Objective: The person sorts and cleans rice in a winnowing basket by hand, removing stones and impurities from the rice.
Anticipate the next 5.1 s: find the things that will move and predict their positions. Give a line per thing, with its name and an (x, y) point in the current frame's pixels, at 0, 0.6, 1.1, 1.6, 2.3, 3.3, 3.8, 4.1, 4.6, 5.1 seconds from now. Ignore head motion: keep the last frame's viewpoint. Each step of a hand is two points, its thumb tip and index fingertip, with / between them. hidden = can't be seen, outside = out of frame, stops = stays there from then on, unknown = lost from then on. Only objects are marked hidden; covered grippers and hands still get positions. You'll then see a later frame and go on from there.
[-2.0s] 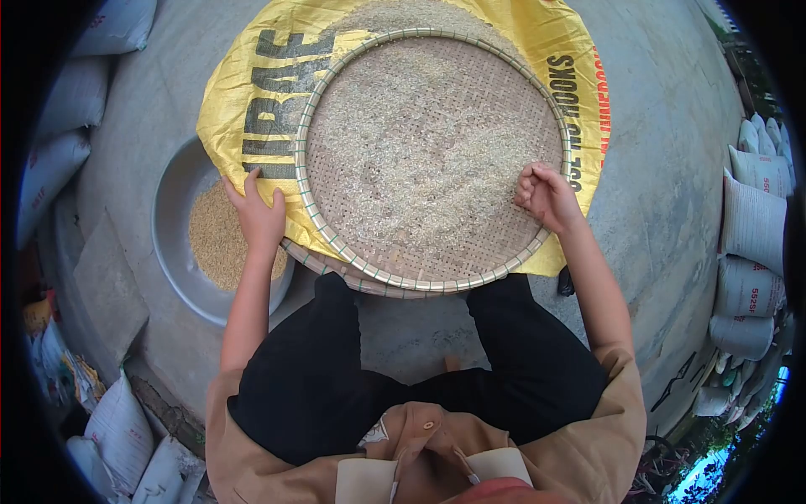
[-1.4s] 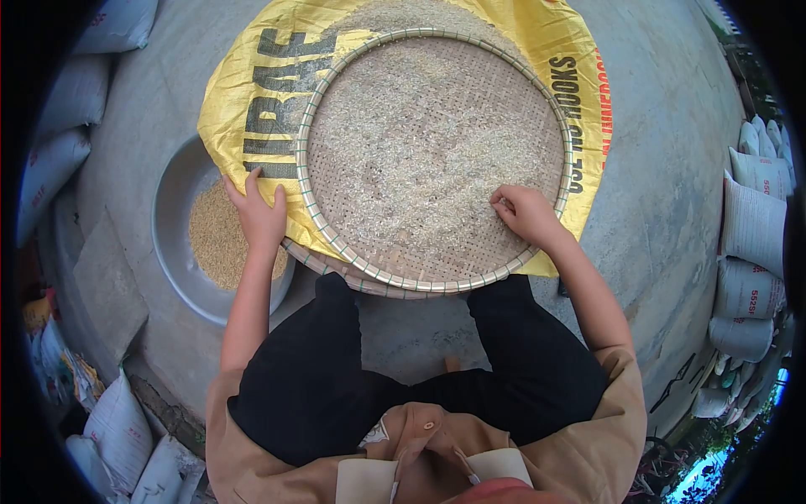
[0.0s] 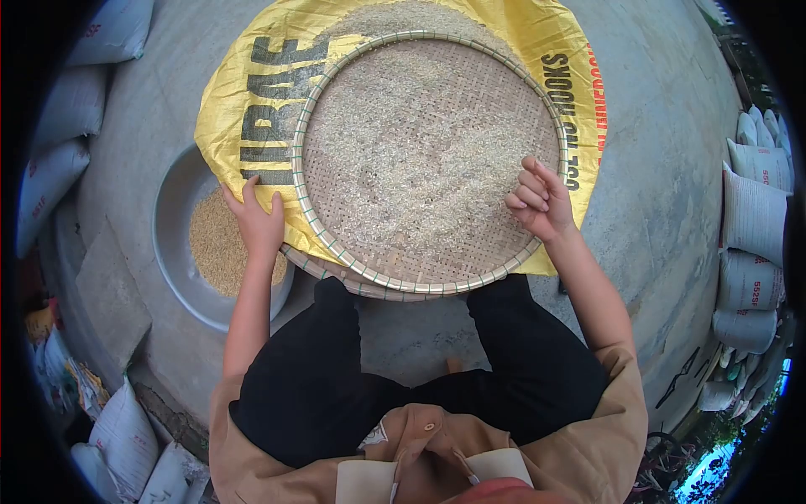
right hand: (539, 159)/(537, 173) (511, 200)/(516, 196) (507, 202)/(511, 197) (555, 171)/(552, 179) (516, 210)/(524, 205) (563, 175)/(559, 193) (509, 193)/(513, 187) (506, 193)/(510, 188) (519, 181)/(521, 182) (529, 162)/(520, 175)

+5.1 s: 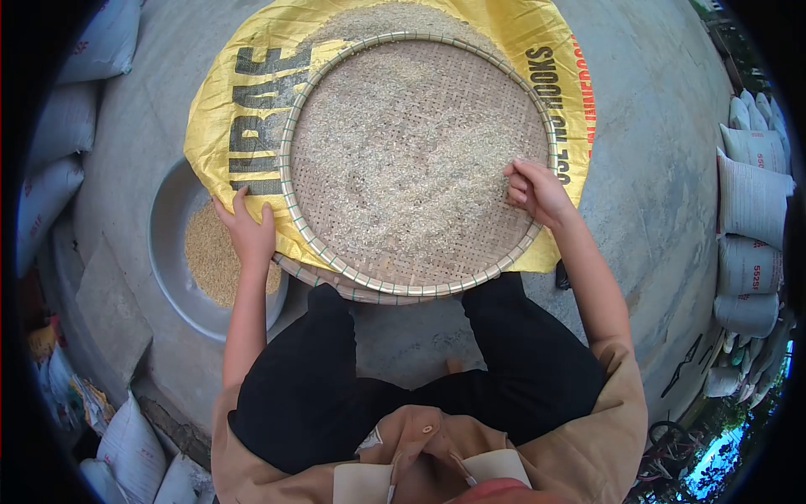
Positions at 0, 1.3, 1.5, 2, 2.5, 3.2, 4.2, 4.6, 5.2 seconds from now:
right hand: (517, 158)/(508, 172) (501, 165)/(504, 166) (500, 163)/(505, 163) (516, 141)/(525, 153) (531, 125)/(530, 147) (235, 114)/(254, 117) (271, 170)/(262, 115) (488, 158)/(488, 131) (444, 203)/(439, 197)

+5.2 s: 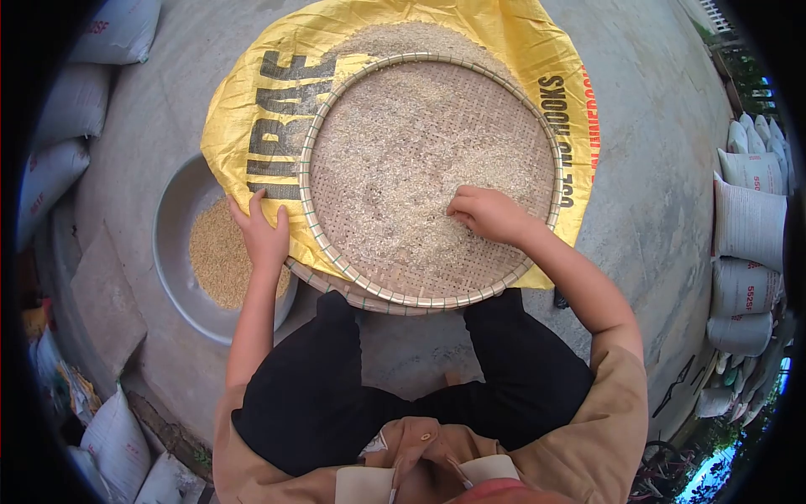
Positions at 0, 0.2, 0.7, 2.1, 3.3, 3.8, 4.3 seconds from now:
right hand: (457, 219)/(452, 213) (452, 219)/(448, 216) (451, 221)/(449, 218) (442, 219)/(447, 215) (462, 235)/(458, 233) (462, 224)/(464, 224) (479, 200)/(471, 200)

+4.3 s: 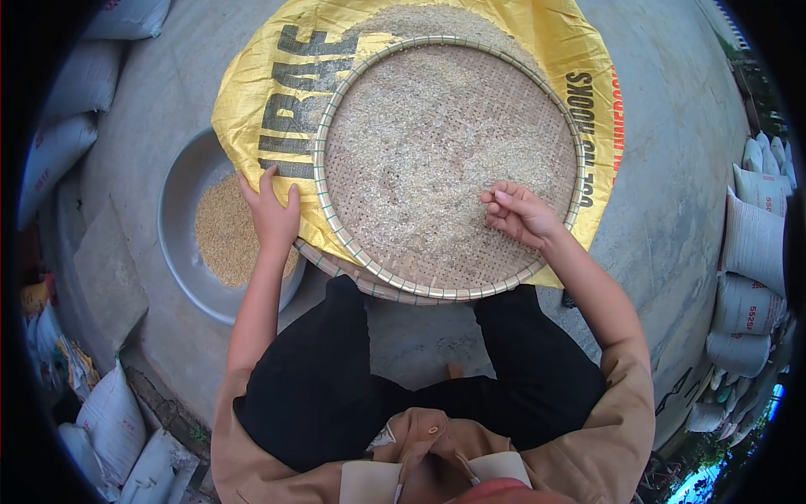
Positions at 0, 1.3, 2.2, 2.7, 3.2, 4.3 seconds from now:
left hand: (292, 186)/(272, 167) (292, 186)/(273, 168) (292, 186)/(272, 167) (292, 188)/(271, 171) (292, 188)/(270, 168) (265, 455)/outside
right hand: (501, 192)/(492, 191) (488, 170)/(490, 166) (517, 160)/(514, 161) (383, 117)/(370, 133) (457, 127)/(446, 123) (486, 188)/(479, 164)

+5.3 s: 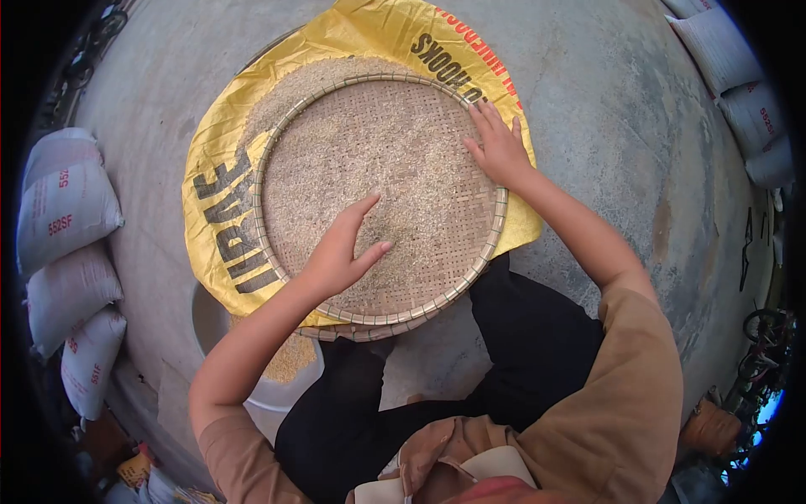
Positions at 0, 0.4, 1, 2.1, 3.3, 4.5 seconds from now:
round woven bamboo winnowing basket: (380, 199) (380, 199) (378, 194) (354, 209) (382, 196) (382, 194)
left hand: (389, 245)/(382, 204) (378, 226)/(384, 195) (264, 221)/(247, 214) (240, 242)/(230, 231) (274, 224)/(268, 221) (242, 280)/(238, 273)
right hand: (468, 138)/(471, 107) (474, 136)/(470, 108) (476, 128)/(476, 96) (449, 118)/(450, 105) (458, 128)/(457, 109) (460, 126)/(459, 107)

